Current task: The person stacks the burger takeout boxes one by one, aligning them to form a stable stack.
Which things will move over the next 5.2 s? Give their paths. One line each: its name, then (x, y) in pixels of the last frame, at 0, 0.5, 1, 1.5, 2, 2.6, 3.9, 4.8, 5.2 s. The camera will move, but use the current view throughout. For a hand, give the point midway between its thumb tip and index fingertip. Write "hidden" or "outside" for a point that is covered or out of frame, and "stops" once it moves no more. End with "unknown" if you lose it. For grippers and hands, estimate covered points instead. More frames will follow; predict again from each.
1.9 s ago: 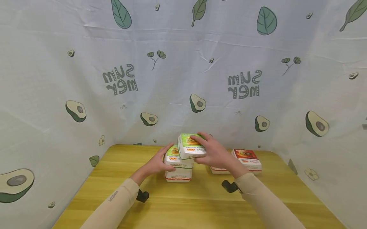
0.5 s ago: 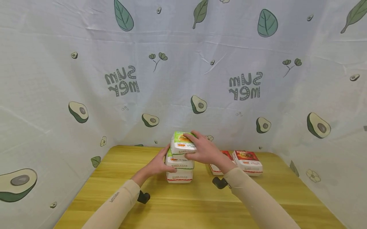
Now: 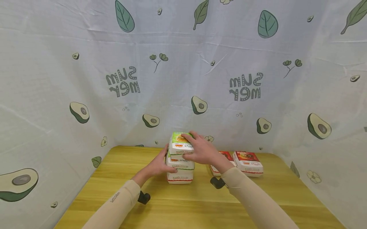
left hand: (183, 157) (183, 158) (183, 160) (183, 160) (184, 160) (184, 160) (183, 145) stops

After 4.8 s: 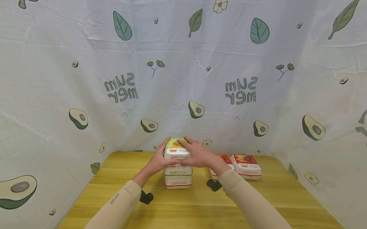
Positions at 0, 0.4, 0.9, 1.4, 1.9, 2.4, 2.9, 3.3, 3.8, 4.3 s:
right hand: (185, 152) (188, 152) (197, 151) (208, 150) (218, 151) (229, 153) (238, 156) (243, 160) (248, 164) (248, 167)

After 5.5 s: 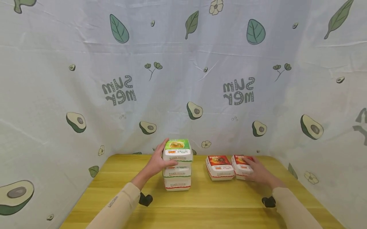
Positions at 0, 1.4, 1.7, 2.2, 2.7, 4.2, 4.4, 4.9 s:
red-topped burger box: (245, 167) (246, 165) (247, 163) (246, 160) (245, 158) (234, 150) (232, 150) (226, 149)
right hand: (251, 170) (254, 168) (254, 166) (255, 163) (253, 160) (244, 153) (242, 153) (236, 151)

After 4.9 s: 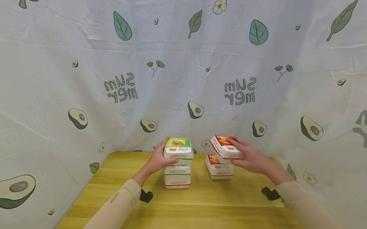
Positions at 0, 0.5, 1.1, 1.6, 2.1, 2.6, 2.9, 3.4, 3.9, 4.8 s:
red-topped burger box: (227, 149) (221, 148) (215, 146) (208, 143) (199, 140) (192, 138) (189, 138) (185, 137) (183, 137) (181, 137)
right hand: (236, 151) (230, 149) (225, 148) (218, 144) (208, 141) (200, 140) (196, 139) (193, 139) (190, 139) (188, 137)

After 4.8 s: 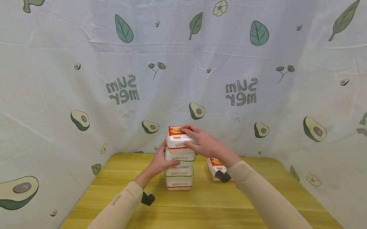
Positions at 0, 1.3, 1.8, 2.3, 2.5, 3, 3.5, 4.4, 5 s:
left hand: (183, 151) (185, 152) (184, 151) (177, 143) (176, 140) (178, 136) stops

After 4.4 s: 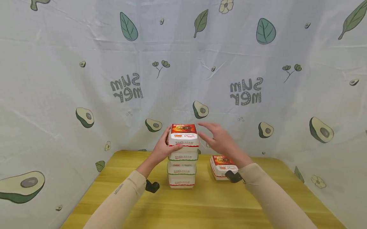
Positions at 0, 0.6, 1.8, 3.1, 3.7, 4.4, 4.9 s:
right hand: (205, 130) (218, 134) (225, 151) (226, 167) (228, 170) stops

